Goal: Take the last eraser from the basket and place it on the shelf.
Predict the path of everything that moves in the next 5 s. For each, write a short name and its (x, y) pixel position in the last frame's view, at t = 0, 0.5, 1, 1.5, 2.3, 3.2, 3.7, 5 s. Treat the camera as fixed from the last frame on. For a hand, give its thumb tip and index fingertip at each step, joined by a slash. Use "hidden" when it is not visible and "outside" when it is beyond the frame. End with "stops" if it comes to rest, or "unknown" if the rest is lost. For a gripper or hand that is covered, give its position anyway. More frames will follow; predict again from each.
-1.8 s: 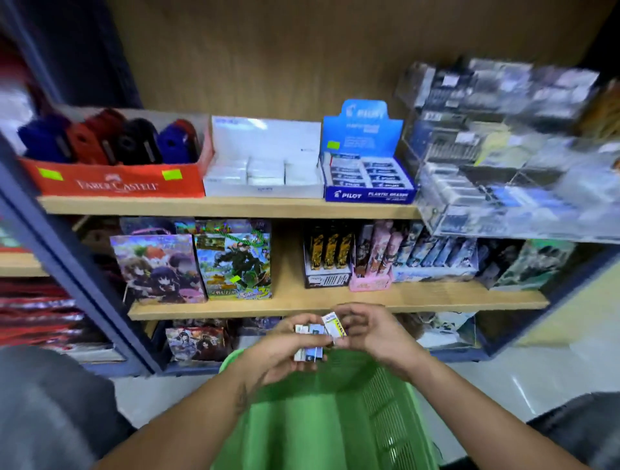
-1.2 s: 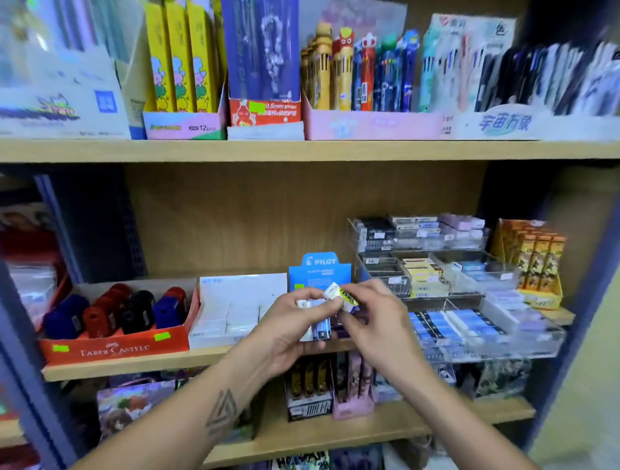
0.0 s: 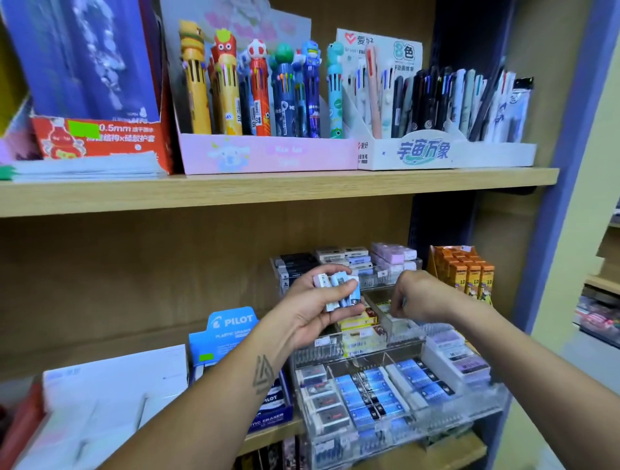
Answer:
blue and white eraser: (354, 289) (354, 285) (415, 282) (377, 303) hidden hidden hidden hidden
pale blue eraser: hidden (342, 292) (347, 287) (346, 282) (326, 333) (375, 351) (376, 258) (360, 265)
blue and white eraser: hidden hidden hidden hidden (311, 328) (322, 317) (322, 295) (341, 296)
left hand: (358, 293)/(355, 277) (355, 283)/(349, 279) (347, 290)/(346, 278) (347, 282)/(343, 272) (326, 353)/(327, 319) (345, 342)/(336, 312) (327, 300)/(327, 282) (348, 313)/(339, 298)
right hand: (400, 307)/(389, 312) (351, 299)/(346, 278) (419, 291)/(416, 280) (383, 310)/(382, 300) (359, 372)/(347, 374) (377, 358)/(382, 344) (379, 264)/(383, 254) (343, 292)/(342, 289)

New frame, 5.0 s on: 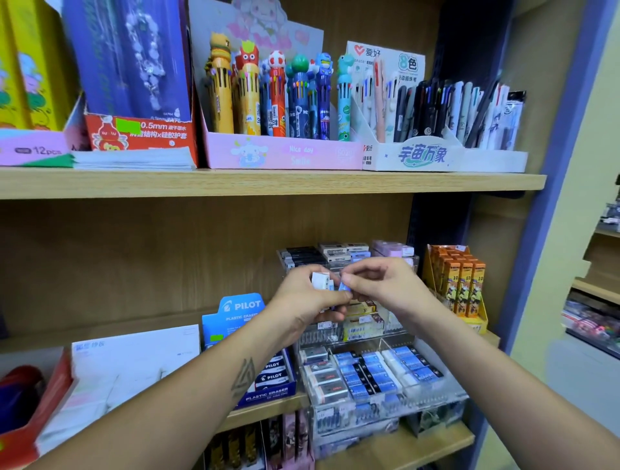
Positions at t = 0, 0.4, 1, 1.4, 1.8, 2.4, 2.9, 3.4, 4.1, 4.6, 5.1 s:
blue and white eraser: (344, 284) (348, 309) (362, 363) (350, 365) (353, 375) hidden hidden hidden hidden hidden hidden
blue and white eraser: hidden hidden hidden hidden (321, 349) (322, 351) (341, 346) (350, 376) hidden hidden hidden
plain white eraser: hidden hidden hidden hidden (312, 357) (310, 350) (321, 344) (315, 358) (313, 361) (185, 370) (109, 413)
plain white eraser: hidden hidden hidden hidden (300, 354) (299, 346) (306, 342) (303, 356) (296, 354) (118, 355) (90, 364)
left hand: (350, 299)/(342, 286) (354, 326)/(347, 316) (328, 354)/(329, 342) (334, 356)/(332, 339) (321, 358)/(326, 341) (322, 364)/(326, 344) (342, 363)/(340, 344) (326, 357)/(330, 342) (320, 369)/(328, 358) (128, 351)/(142, 337) (82, 380)/(91, 360)
right hand: (346, 280)/(345, 278) (356, 313)/(357, 302) (374, 356)/(360, 354) (368, 368)/(360, 366) (356, 359)/(365, 359) (353, 373)/(358, 366) (341, 343)/(335, 334) (352, 377)/(354, 372) (316, 339)/(313, 337) (199, 374)/(204, 365) (128, 402)/(130, 401)

